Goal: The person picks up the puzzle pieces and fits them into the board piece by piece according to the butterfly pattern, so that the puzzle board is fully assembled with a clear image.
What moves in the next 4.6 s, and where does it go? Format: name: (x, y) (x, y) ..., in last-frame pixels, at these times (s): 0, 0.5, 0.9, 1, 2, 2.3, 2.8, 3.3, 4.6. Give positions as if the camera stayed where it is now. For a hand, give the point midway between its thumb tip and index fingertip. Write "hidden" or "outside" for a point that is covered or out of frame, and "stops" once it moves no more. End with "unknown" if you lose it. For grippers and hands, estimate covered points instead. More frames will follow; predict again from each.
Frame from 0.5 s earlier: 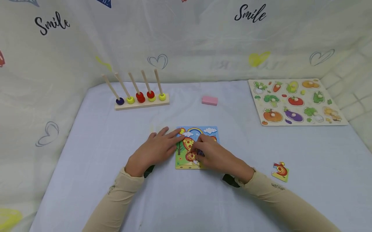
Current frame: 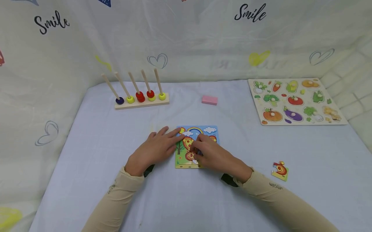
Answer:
red wing corner puzzle piece: (280, 171) (280, 171) (280, 171) (280, 171) (282, 169) (282, 169) (281, 169) (279, 168) (225, 153)
right hand: (198, 156) (200, 157) (212, 153) (215, 153) (271, 164) (280, 169) (279, 170) (280, 166) (231, 151)

